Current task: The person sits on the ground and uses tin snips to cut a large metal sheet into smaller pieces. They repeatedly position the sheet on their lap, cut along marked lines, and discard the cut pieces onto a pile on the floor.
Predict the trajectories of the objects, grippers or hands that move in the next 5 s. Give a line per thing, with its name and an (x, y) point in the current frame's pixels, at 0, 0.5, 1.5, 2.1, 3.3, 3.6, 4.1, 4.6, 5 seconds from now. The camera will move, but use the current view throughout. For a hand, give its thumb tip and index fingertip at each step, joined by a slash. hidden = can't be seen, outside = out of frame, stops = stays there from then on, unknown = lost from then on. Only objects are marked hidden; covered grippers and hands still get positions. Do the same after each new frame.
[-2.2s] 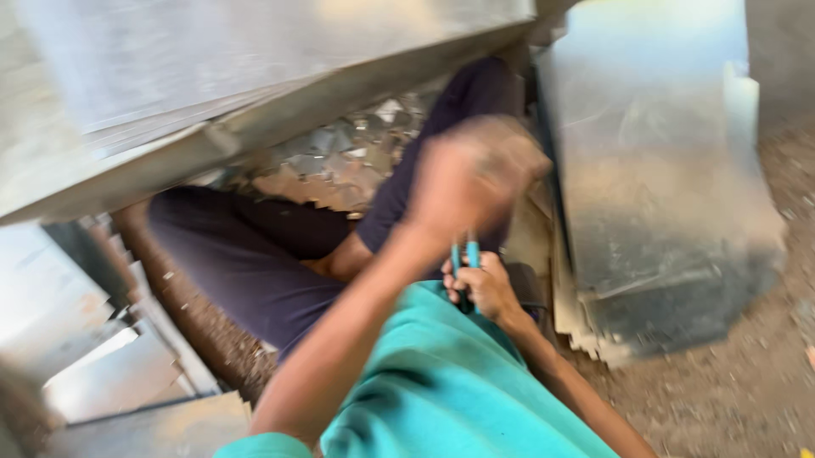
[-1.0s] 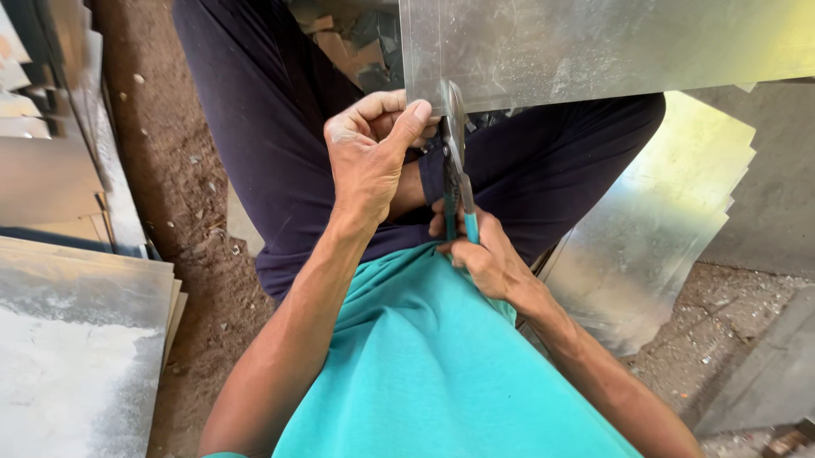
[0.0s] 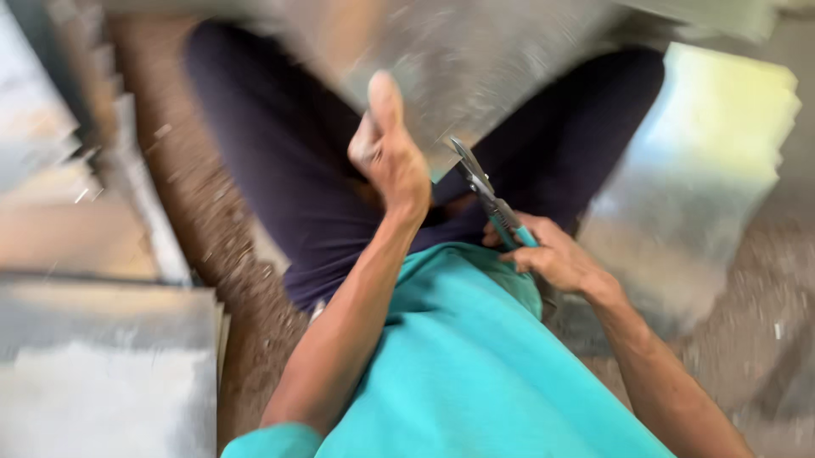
teal-handled tin snips: (493, 204) (546, 207) (528, 190) (516, 215) (516, 211) (557, 217) (549, 186) (549, 187) (538, 193)
scribed metal sheet: (446, 64) (439, 34) (364, 24) (451, 52) (623, 84) (412, 6) (416, 29) (409, 22) (354, 33)
left hand: (392, 84)/(398, 136) (560, 114)/(552, 110) (505, 103)/(495, 102) (294, 60)/(300, 60) (496, 48)/(472, 103) (528, 107)/(521, 125) (555, 120)/(550, 118) (540, 91)/(534, 89) (490, 129)/(479, 116)
right hand: (509, 264)/(484, 235) (517, 257)/(504, 220) (533, 248)/(532, 246) (504, 270)/(498, 267) (522, 268)/(516, 262) (541, 283)/(521, 250) (524, 253)/(515, 218) (549, 228)/(552, 229) (533, 253)/(527, 247)

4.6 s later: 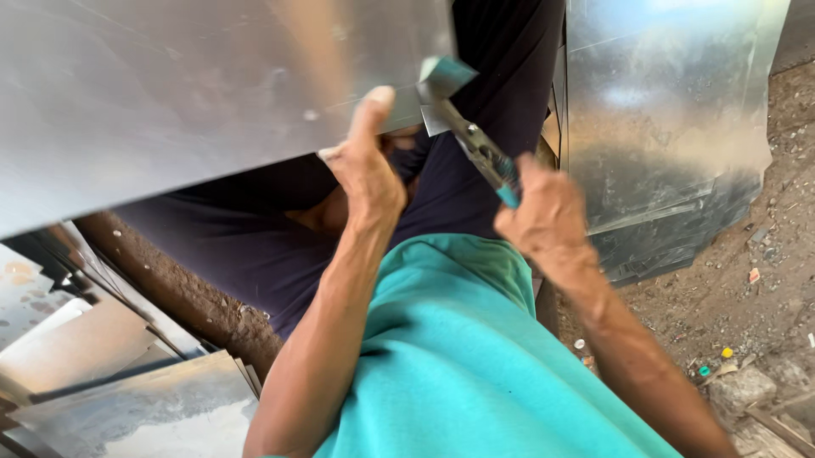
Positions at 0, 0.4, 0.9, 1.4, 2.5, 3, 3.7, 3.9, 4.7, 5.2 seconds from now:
teal-handled tin snips: (481, 148) (470, 160) (444, 176) (375, 194) (483, 153) (476, 132) (495, 147) (454, 162) (387, 165) (401, 164)
scribed metal sheet: (204, 89) (184, 109) (354, 31) (390, 34) (219, 97) (254, 92) (213, 108) (209, 118) (402, 35) (409, 31)
left hand: (390, 77)/(395, 69) (377, 129)/(364, 117) (260, 144)/(279, 139) (271, 197)/(274, 181) (377, 92)/(391, 94) (429, 77)/(429, 63) (413, 97)/(393, 83) (206, 159)/(210, 145) (301, 157)/(306, 148) (235, 54)/(264, 113)
right hand: (497, 192)/(502, 190) (489, 226)/(483, 220) (476, 244)/(463, 240) (424, 272)/(392, 240) (492, 233)/(465, 202) (488, 215)/(469, 192) (497, 207)/(492, 202) (493, 210)/(489, 207) (431, 250)/(404, 220) (444, 238)/(447, 236)

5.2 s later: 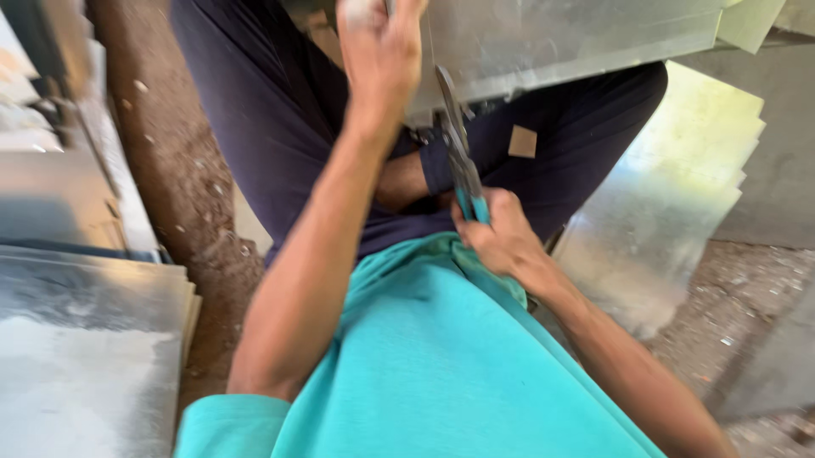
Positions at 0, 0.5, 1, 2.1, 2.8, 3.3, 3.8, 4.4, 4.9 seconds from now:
teal-handled tin snips: (460, 153) (547, 206) (546, 184) (518, 200) (537, 214) (528, 208) (473, 180) (466, 167) (460, 132)
scribed metal sheet: (554, 43) (387, 7) (391, 11) outside (710, 263) (664, 199) stops
scribed metal sheet: hidden hidden hidden hidden outside outside outside (587, 5) (585, 10)
left hand: outside/(398, 35) (553, 114)/(551, 120) (563, 121)/(554, 125) (436, 79)/(416, 52) (691, 276)/(677, 271) outside (399, 72)/(398, 55) (404, 74)/(407, 70) (413, 70)/(415, 68)
right hand: (465, 233)/(464, 235) (511, 261)/(499, 224) (518, 243)/(506, 216) (507, 263)/(503, 262) (503, 261)/(497, 254) (503, 254)/(492, 245) (479, 246)/(465, 227) (467, 242)/(444, 202) (468, 207)/(452, 197)

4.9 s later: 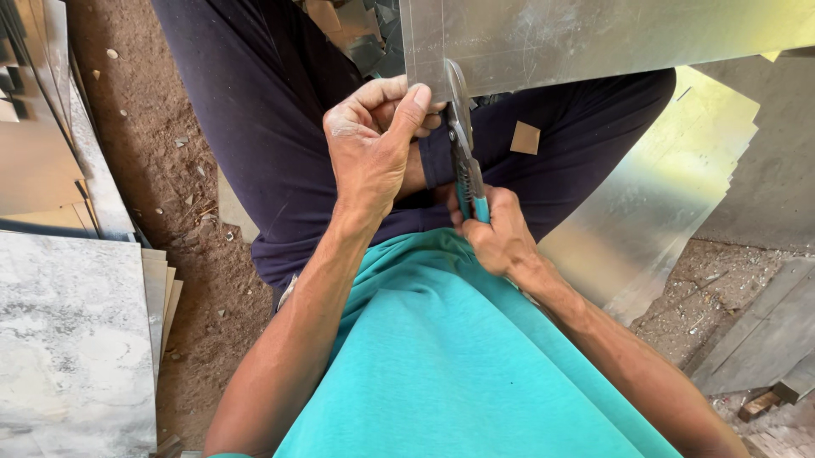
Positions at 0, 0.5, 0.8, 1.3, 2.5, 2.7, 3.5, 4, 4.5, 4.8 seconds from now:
teal-handled tin snips: (463, 150) (480, 194) (524, 206) (532, 179) (503, 207) (493, 212) (481, 153) (520, 198) (557, 188) (549, 183)
scribed metal sheet: (592, 38) (546, 41) outside (409, 14) (370, 23) (505, 50) (590, 60) (450, 33) (419, 6) (418, 11)
left hand: (422, 95)/(423, 92) (404, 36)/(404, 92) (518, 113)/(516, 115) (549, 116)/(544, 110) (250, 29)/(274, 39) (365, 81)/(376, 86) (448, 89)/(448, 98) (466, 61)/(457, 112) (576, 123)/(568, 119) (570, 124)/(559, 120)
right hand: (471, 225)/(454, 214) (493, 256)/(479, 239) (500, 262)/(486, 226) (510, 242)/(499, 214) (502, 264)/(497, 262) (496, 269)/(484, 259) (483, 227)/(472, 221) (520, 264)/(499, 239) (523, 245)/(515, 212) (521, 237)/(512, 234)

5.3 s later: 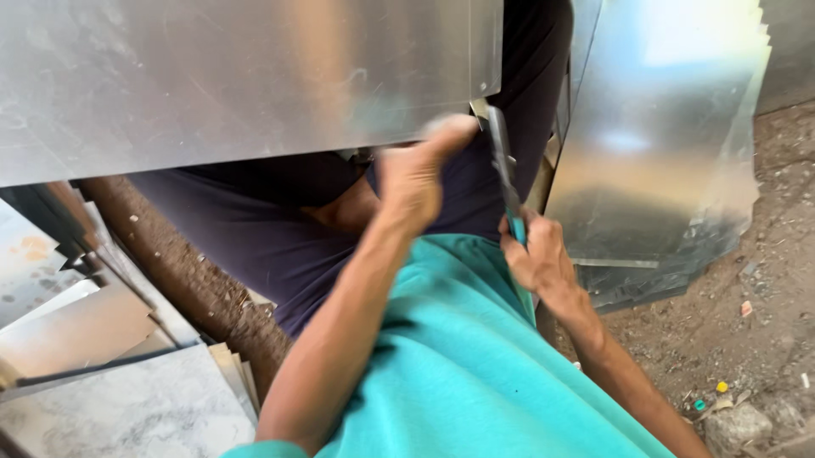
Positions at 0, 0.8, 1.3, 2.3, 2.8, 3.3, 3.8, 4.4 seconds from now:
teal-handled tin snips: (506, 178) (401, 203) (381, 190) (474, 163) (475, 156) (499, 175) (475, 167) (414, 174)
scribed metal sheet: (242, 76) (418, 57) (400, 64) (281, 88) (279, 86) (300, 93) (277, 102) (432, 39)
left hand: (439, 133)/(422, 111) (295, 188)/(300, 179) (285, 176)/(288, 174) (433, 106)/(440, 99) (432, 108)/(440, 102) (455, 82)/(452, 82) (245, 155)/(261, 156) (323, 150)/(324, 138)
right hand: (506, 234)/(501, 229) (432, 277)/(407, 250) (417, 255)/(407, 248) (471, 240)/(454, 206) (471, 225)/(472, 225) (497, 231)/(489, 225) (509, 231)/(505, 226) (443, 252)/(413, 223)

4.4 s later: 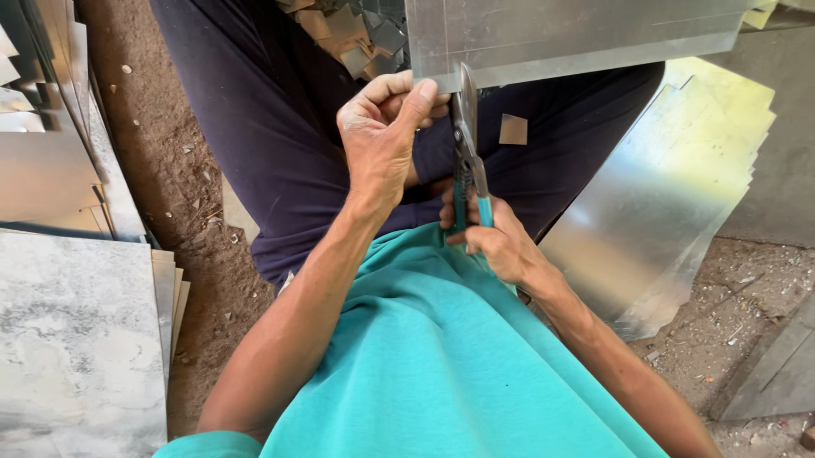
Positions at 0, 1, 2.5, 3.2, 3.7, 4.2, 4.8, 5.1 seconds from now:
teal-handled tin snips: (470, 158) (507, 206) (492, 229) (419, 189) (432, 206) (444, 210) stops
scribed metal sheet: (573, 36) (430, 48) outside (552, 118) (643, 220) (667, 216) stops
left hand: (417, 90)/(418, 81) (455, 78)/(463, 117) (534, 140)/(512, 126) (580, 244)/(559, 211) (616, 278)/(597, 279) (733, 95)/outside outside outside
right hand: (468, 239)/(443, 205) (529, 264)/(505, 235) (517, 265)/(513, 258) (475, 272)/(489, 262) (481, 273)/(495, 251) outside (578, 162)/(591, 148) (573, 138)/(584, 124)

